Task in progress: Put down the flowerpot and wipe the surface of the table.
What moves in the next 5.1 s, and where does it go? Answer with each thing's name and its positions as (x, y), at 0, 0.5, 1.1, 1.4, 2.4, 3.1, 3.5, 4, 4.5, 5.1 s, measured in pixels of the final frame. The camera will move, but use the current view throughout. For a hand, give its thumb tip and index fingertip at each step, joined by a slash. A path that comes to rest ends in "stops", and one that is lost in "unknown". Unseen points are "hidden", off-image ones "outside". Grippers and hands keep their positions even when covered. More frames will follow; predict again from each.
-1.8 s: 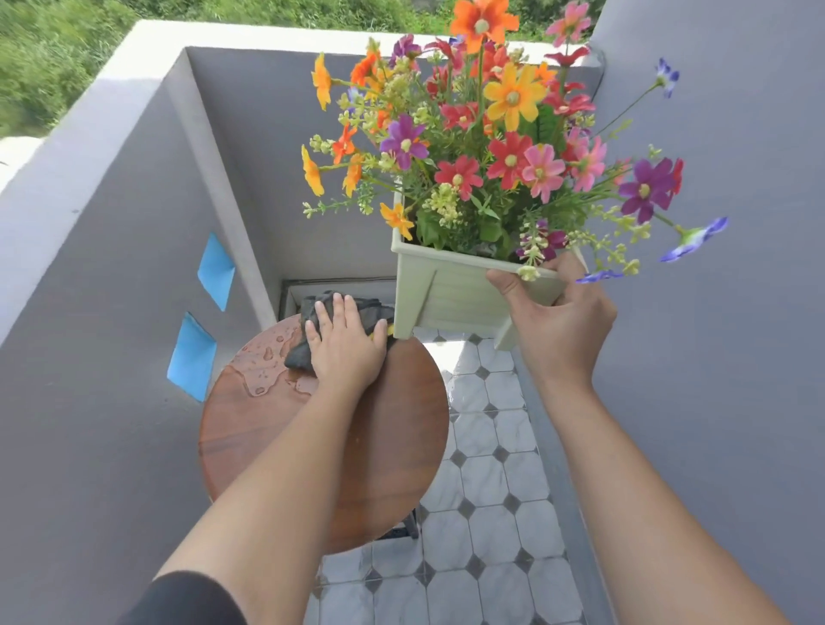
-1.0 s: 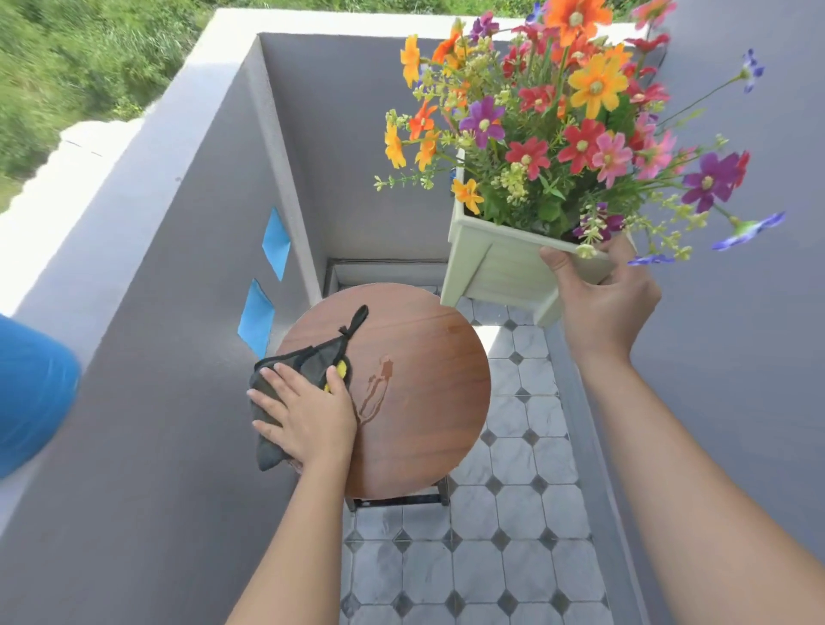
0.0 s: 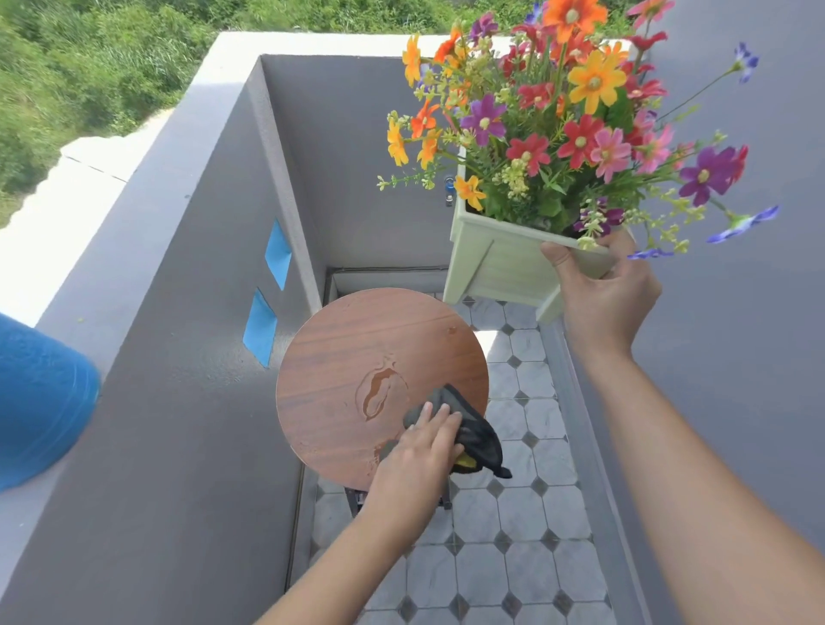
pale green planter with colorful flowers: (541, 204) (552, 203) (565, 206) (565, 201) (597, 187) (586, 191) (591, 190) (584, 194) (582, 196) (566, 200)
dark gray and yellow cloth: (454, 432) (382, 362) (368, 420) (435, 464) (306, 399) (464, 346) (379, 458) (383, 331) (314, 356) (317, 343)
left hand: (456, 441)/(457, 422) (391, 365)/(386, 337) (403, 481)/(390, 420) (407, 480)/(444, 434) (339, 405)/(327, 390) (488, 374)/(488, 357) (386, 481)/(400, 456) (410, 331)/(404, 318) (352, 352)/(347, 341) (344, 336)/(345, 321)
right hand: (549, 236)/(586, 252) (558, 236)/(591, 259) (572, 240)/(602, 261) (571, 235)/(602, 258) (600, 216)/(641, 251) (594, 220)/(628, 245) (600, 220)/(634, 244) (593, 223)/(628, 255) (591, 226)/(628, 257) (572, 231)/(610, 259)

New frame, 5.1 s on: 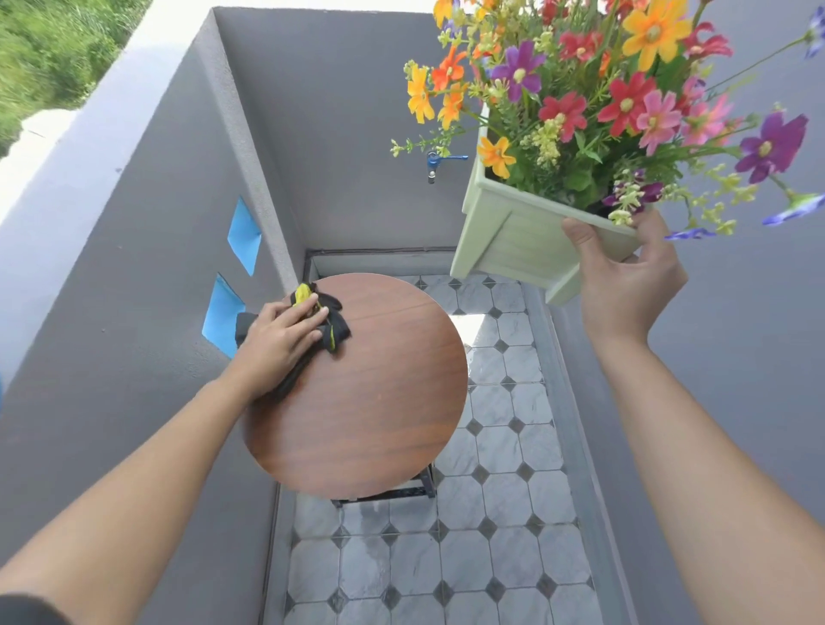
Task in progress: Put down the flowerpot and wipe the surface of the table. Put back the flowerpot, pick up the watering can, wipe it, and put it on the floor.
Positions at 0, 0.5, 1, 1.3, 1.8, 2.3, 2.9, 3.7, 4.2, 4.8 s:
pale green planter with colorful flowers: (563, 174) (565, 179) (541, 202) (500, 220) (360, 301) (340, 402) (335, 402) (360, 377) stops
dark gray and yellow cloth: (297, 332) (452, 392) (320, 484) (225, 433) (258, 371) (268, 440) (263, 454) outside outside outside
left hand: (325, 324)/(326, 308) (474, 423)/(488, 404) (290, 489)/(352, 510) (167, 438)/(252, 414) (247, 339)/(241, 320) (270, 408)/(265, 388) (262, 427)/(239, 397) unknown
right hand: (571, 209)/(612, 240) (576, 212)/(619, 243) (551, 237)/(598, 270) (514, 256)/(559, 282) (388, 340)/(441, 350) (364, 432)/(405, 406) (367, 445)/(411, 391) unknown

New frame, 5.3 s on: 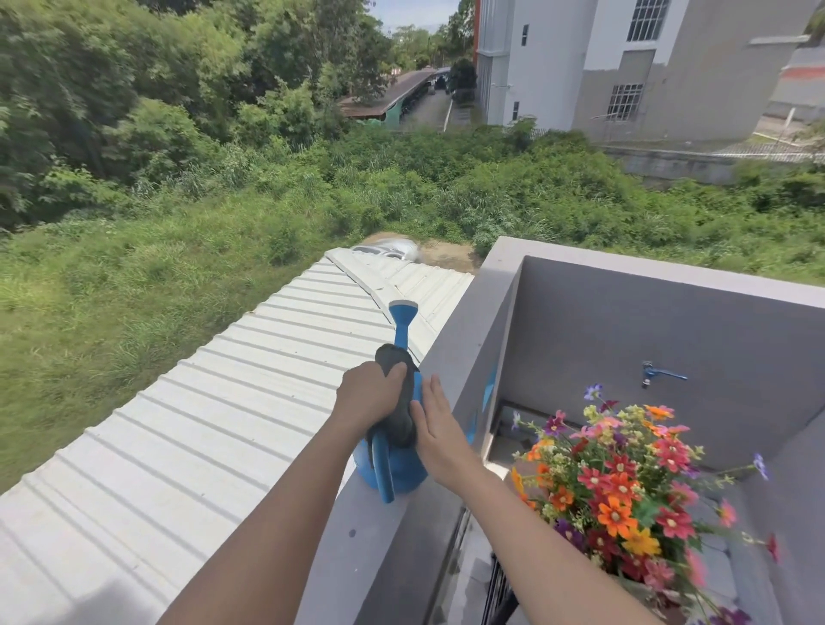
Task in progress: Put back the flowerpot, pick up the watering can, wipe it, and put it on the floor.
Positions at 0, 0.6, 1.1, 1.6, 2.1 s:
dark gray and yellow cloth: (396, 397) (744, 274) outside outside outside
blue watering can: (392, 445) (801, 323) outside outside outside
left hand: (398, 359)/(382, 380) (801, 205)/(726, 253) outside outside outside
right hand: (413, 399)/(425, 371) outside outside outside outside

